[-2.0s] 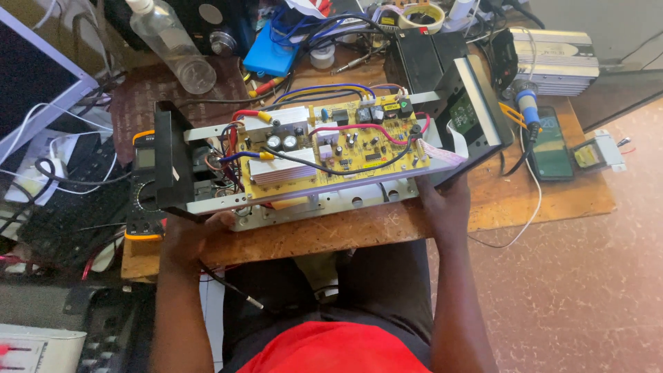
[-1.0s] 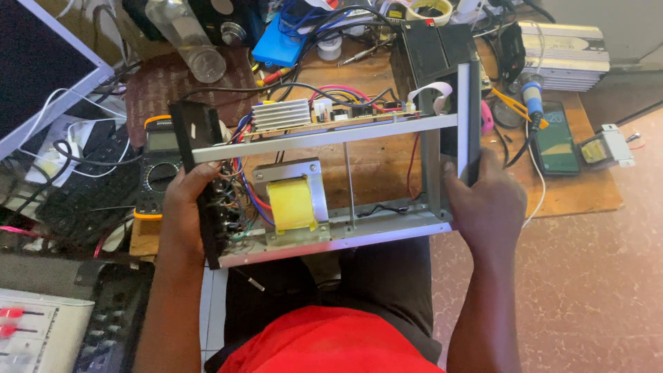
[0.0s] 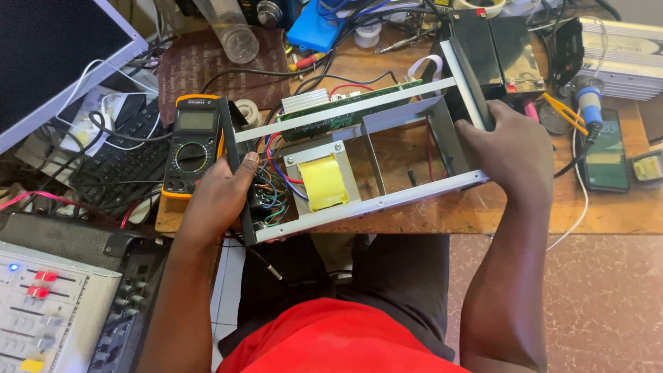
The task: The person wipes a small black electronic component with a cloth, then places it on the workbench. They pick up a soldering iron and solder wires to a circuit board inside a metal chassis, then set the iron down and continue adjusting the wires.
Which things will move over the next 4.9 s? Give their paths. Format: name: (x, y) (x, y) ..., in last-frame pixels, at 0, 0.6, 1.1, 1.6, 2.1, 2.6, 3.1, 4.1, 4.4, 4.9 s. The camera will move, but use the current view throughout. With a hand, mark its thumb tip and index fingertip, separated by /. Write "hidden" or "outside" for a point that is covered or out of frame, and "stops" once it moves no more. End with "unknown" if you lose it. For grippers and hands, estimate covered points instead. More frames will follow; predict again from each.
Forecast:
open metal chassis with circuit board and transformer: (357, 150) (355, 154) (362, 161) (359, 161) (365, 164) stops
white spool of solder wire: (246, 112) (246, 112) (246, 112) (245, 112) (229, 127) (290, 188) (294, 203) (327, 217) hidden hidden
blue and grey soldering iron: (589, 106) (589, 106) (589, 106) (589, 106) (589, 106) (607, 122) (563, 152) (388, 206) (436, 167) (413, 157)
left hand: (253, 153)/(253, 160) (247, 153)/(246, 154) (219, 142)/(241, 150) (240, 120)/(260, 110) (234, 158)/(206, 105) (299, 199)/(302, 179) (299, 192)/(319, 192) (346, 194)/(335, 213) (349, 199)/(359, 187) (354, 185)/(357, 189)
right hand: (463, 123)/(475, 127) (462, 134)/(478, 138) (463, 144)/(482, 147) (461, 145)/(472, 147) (530, 131)/(530, 116) (596, 111)/(602, 92) (544, 167)/(580, 146) (363, 228)/(367, 203) (395, 181)/(397, 188) (382, 174)/(392, 158)

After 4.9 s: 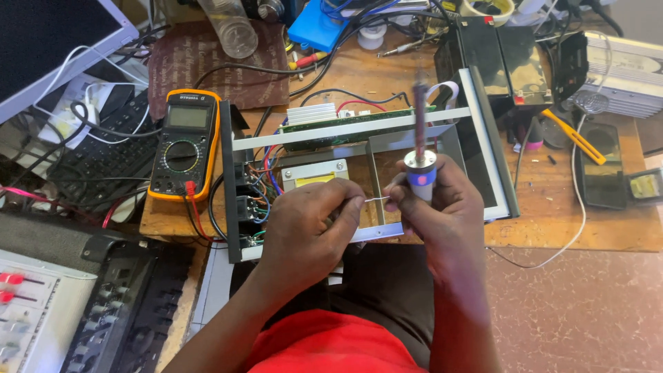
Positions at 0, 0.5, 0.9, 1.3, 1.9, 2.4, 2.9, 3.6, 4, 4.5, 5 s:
blue and grey soldering iron: (421, 169) (424, 166) (411, 177) (394, 166) (390, 167) stops
left hand: (361, 200)/(363, 203) (300, 152)/(291, 163) (291, 152)/(298, 159) (298, 145)/(309, 148) (314, 142)/(321, 140) (311, 138)/(323, 140) (310, 133)/(326, 143) (313, 135)/(325, 142) (308, 137)/(325, 142) (305, 136)/(326, 142) (311, 144)/(321, 140)
right hand: (390, 188)/(401, 172) (437, 189)/(427, 152) (427, 193)/(412, 163) (414, 183)/(399, 156) (407, 182)/(396, 156) (400, 175)/(394, 156) stops

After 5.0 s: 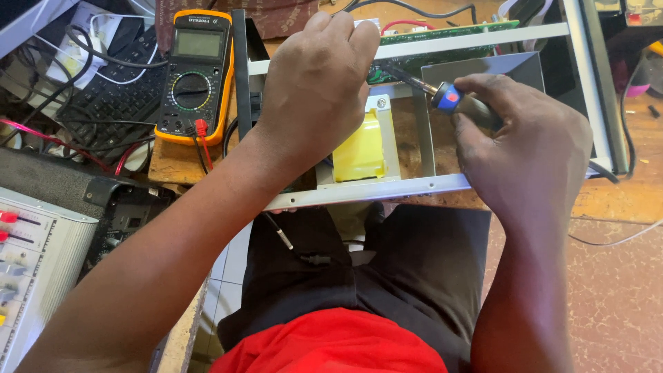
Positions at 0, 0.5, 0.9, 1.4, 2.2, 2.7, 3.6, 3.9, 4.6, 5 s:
blue and grey soldering iron: (446, 97) (446, 96) (445, 95) (446, 96) (444, 95) (445, 96) (445, 96) (445, 96) (468, 98) (477, 89)
left hand: (344, 68)/(359, 57) (343, 71)/(359, 57) (343, 67)/(360, 58) (341, 66)/(359, 58) (333, 61)/(361, 61) (335, 63)/(359, 62) (337, 64)/(362, 59) (345, 68)/(362, 58) (320, 46)/(311, 46) (319, 54)/(315, 52)
right hand: (461, 112)/(458, 86) (455, 108)/(456, 82) (459, 111)/(456, 82) (458, 110)/(455, 81) (455, 107)/(454, 80) (458, 110)/(455, 82) (453, 109)/(455, 81) (457, 108)/(456, 81) (486, 112)/(480, 85) (490, 103)/(490, 77)

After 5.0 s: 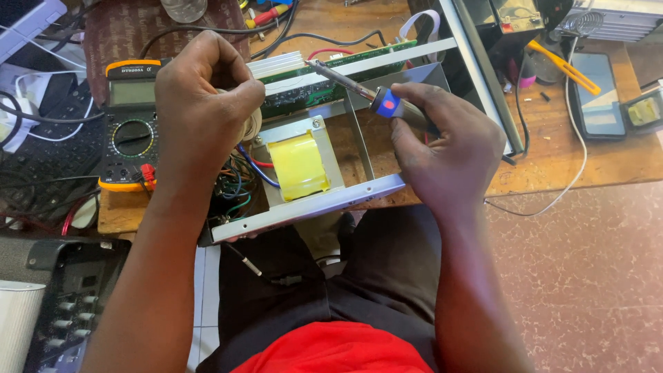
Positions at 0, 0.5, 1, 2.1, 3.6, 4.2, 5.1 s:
blue and grey soldering iron: (386, 103) (383, 105) (376, 122) (342, 112) (340, 113) (356, 116) (613, 39)
left hand: (247, 91)/(242, 90) (258, 99)/(249, 100) (247, 96)/(230, 96) (237, 100)/(238, 97) (246, 102)/(254, 97) (253, 101)/(249, 102) (254, 110)/(244, 113)
right hand: (400, 113)/(393, 92) (398, 115)/(392, 94) (396, 133)/(379, 109) (346, 122)/(339, 102) (354, 126)/(342, 102) (373, 136)/(359, 104) (618, 52)/(630, 23)

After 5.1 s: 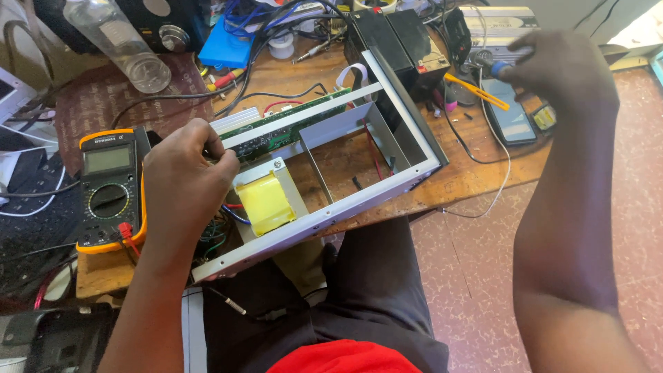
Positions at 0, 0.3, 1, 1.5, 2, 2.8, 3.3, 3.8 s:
white spool of solder wire: hidden hidden hidden hidden hidden hidden (207, 178) (177, 230)
blue and grey soldering iron: (499, 69) (482, 73) (482, 73) (482, 73) (482, 73) (482, 73) (482, 73) hidden
dark smartphone: (509, 112) (509, 112) (514, 113) (539, 156) (482, 157) (534, 186) hidden hidden
left hand: (223, 159)/(214, 162) (227, 158)/(216, 164) (226, 159)/(215, 164) (219, 156)/(209, 162) (224, 159)/(214, 162) (222, 158)/(211, 164) (208, 145)/(195, 149) (160, 185)/(161, 190)
right hand: (501, 79)/(507, 58) (493, 44)/(488, 35) (487, 130)/(537, 101) (550, 149)/(546, 147) (471, 189)/(505, 138) (554, 201)/(554, 152) unknown

